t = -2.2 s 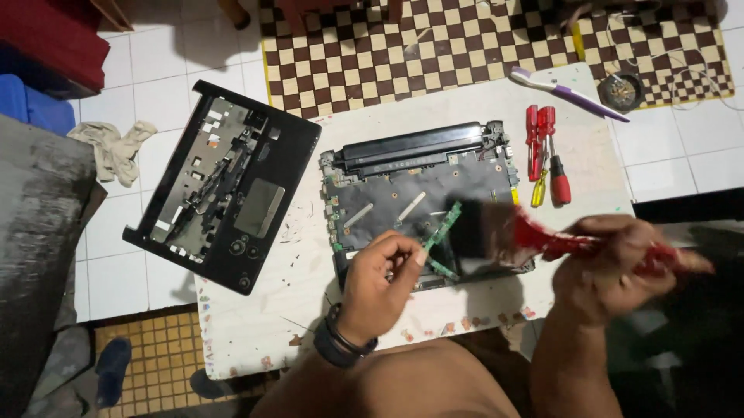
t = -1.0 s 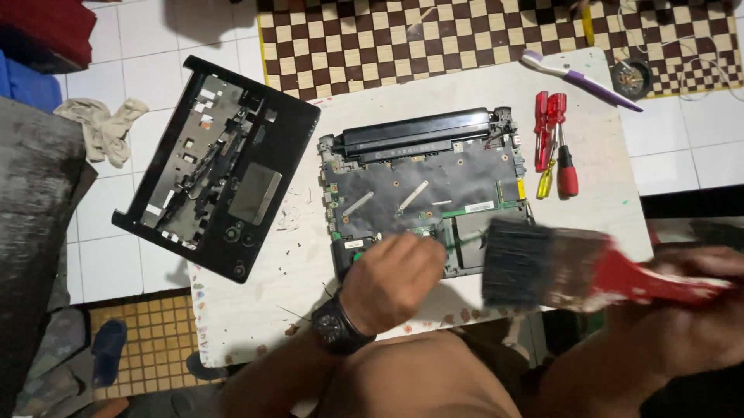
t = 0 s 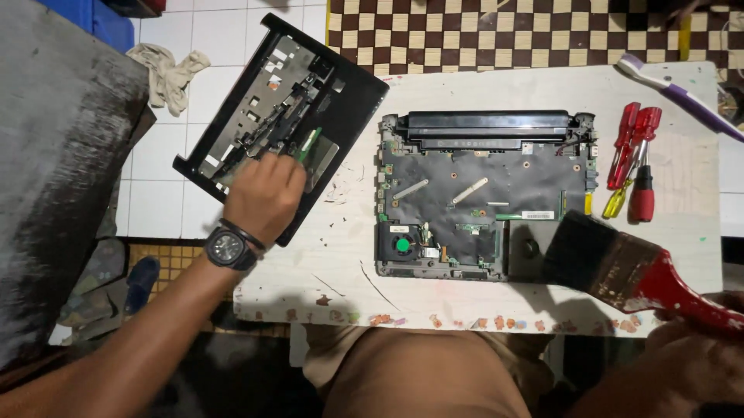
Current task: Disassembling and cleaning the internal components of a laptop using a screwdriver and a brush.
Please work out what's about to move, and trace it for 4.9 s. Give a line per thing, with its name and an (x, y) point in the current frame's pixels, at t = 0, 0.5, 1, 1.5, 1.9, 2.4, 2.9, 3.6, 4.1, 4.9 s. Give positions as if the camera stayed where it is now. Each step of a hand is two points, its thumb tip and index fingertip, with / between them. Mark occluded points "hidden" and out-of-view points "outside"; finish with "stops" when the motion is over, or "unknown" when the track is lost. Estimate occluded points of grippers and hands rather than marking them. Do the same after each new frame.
red-handled paintbrush: (653, 279) (725, 256) (619, 283) (639, 259) (613, 228) (584, 289) (690, 193) (692, 207) (544, 289) (512, 247)
left hand: (297, 168)/(294, 171) (318, 193)/(315, 179) (422, 287)/(426, 265) (442, 304)/(442, 281) (432, 306)/(434, 287) (421, 300)/(421, 286) (417, 298)/(417, 286) (416, 297)/(417, 286) (413, 291)/(407, 267) (416, 289)/(414, 269)
right hand: (697, 317)/(730, 325) outside (631, 329)/(630, 303) (633, 325)/(626, 287) (608, 300)/(599, 269) (614, 342)/(606, 312) (721, 213)/(714, 209) (723, 212)/(720, 210) (567, 311)/(564, 286) (541, 302)/(519, 272)

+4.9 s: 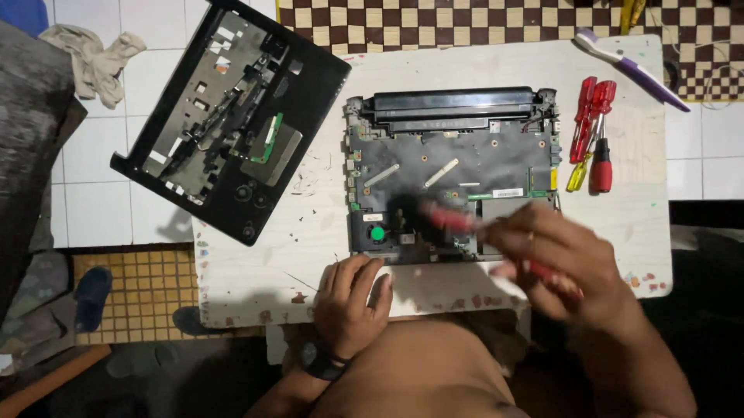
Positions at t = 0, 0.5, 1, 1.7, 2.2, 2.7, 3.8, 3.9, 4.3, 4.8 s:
red-handled paintbrush: (477, 230) (425, 237) (391, 153) (384, 250) (380, 212) (391, 108) (634, 216) (631, 216) (642, 177) (642, 177)
left hand: (384, 279)/(381, 259) (384, 281)/(375, 267) (384, 279)/(377, 270) (367, 283)/(354, 258) (368, 276)/(361, 251) (370, 278)/(368, 261) (370, 279)/(367, 263) (370, 279)/(367, 262) (371, 278)/(368, 260) (375, 275)/(371, 260)
right hand: (506, 282)/(484, 255) (457, 287)/(424, 256) (402, 197)/(390, 175) (408, 278)/(382, 249) (414, 202)/(406, 206) (404, 159)/(384, 131) (588, 282)/(606, 242) (581, 291)/(601, 240) (676, 219)/(720, 186) (500, 102)/(504, 61)

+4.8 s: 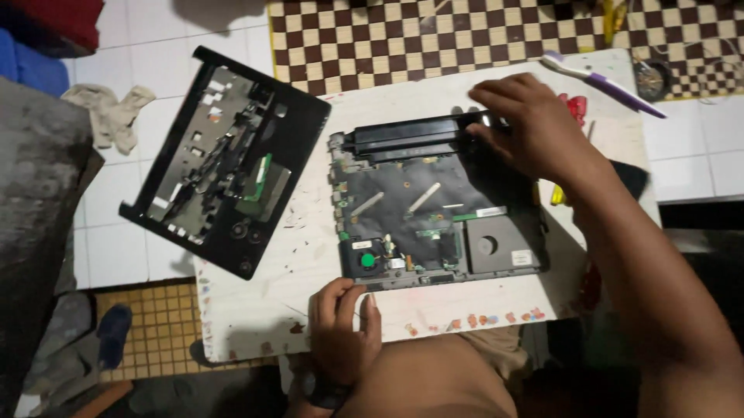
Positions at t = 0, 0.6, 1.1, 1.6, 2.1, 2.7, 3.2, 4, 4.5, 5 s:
right hand: (474, 131)/(473, 95) (451, 148)/(447, 123) (445, 154)/(442, 125) (441, 149)/(437, 121) (442, 148)/(437, 123) (442, 148)/(436, 122) (482, 125)/(469, 116) (491, 130)/(479, 114) (600, 78)/(608, 53) (612, 95)/(614, 89)

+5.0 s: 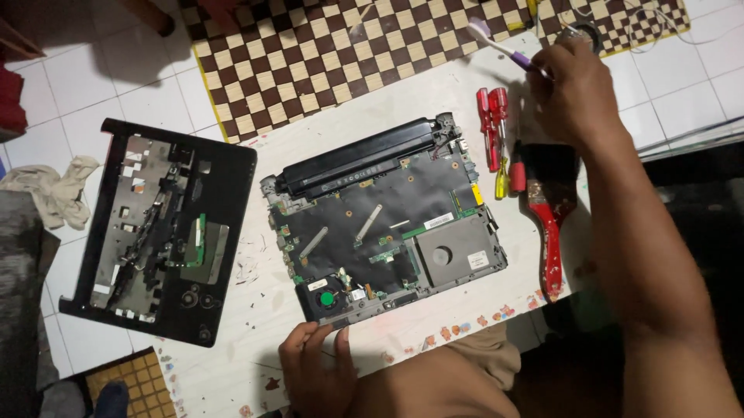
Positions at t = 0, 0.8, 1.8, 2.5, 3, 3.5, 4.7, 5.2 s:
purple and white toothbrush: (521, 59) (407, 172) (356, 245) (367, 270) (377, 288) (351, 236) (341, 209) (345, 227)
right hand: (535, 77)/(535, 70) (428, 182)/(417, 165) (389, 249)/(347, 241) (386, 278)/(352, 269) (414, 287)/(366, 277) (379, 237)/(345, 231) (374, 226)/(337, 219) (371, 232)/(338, 229)

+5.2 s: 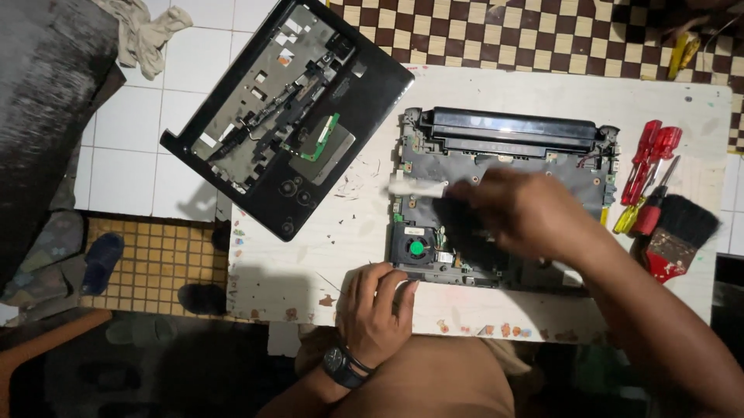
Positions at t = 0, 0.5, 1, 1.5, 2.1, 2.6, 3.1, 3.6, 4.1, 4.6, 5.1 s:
purple and white toothbrush: (455, 189) (455, 196) (445, 179) (444, 191) (452, 235) (456, 255) (457, 173) (464, 132) (513, 164) (539, 170) (573, 163)
right hand: (484, 205)/(451, 188) (485, 219)/(451, 189) (467, 192)/(432, 174) (465, 200)/(432, 190) (491, 239)/(446, 220) (491, 267)/(451, 248) (482, 186)/(453, 165) (492, 150)/(463, 125) (543, 189)/(509, 159) (568, 195)/(535, 163) (599, 204)/(571, 167)

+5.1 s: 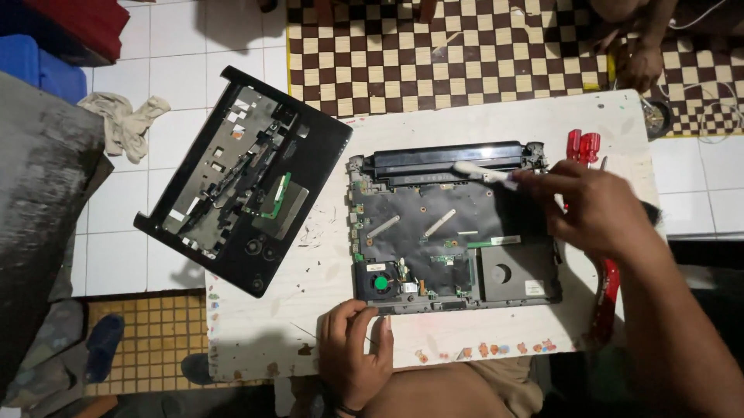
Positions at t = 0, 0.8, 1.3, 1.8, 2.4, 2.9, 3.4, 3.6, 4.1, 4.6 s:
purple and white toothbrush: (514, 179) (524, 200) (553, 179) (587, 152) (575, 160) (559, 175) (581, 185) (580, 176) (586, 183) (577, 197)
right hand: (546, 211)/(512, 183) (556, 220)/(533, 204) (578, 205)/(551, 176) (620, 194)/(584, 162) (601, 192)/(572, 162) (577, 197)/(576, 181) (596, 208)/(585, 175) (600, 203)/(585, 169) (595, 243)/(587, 188) (596, 239)/(585, 198)

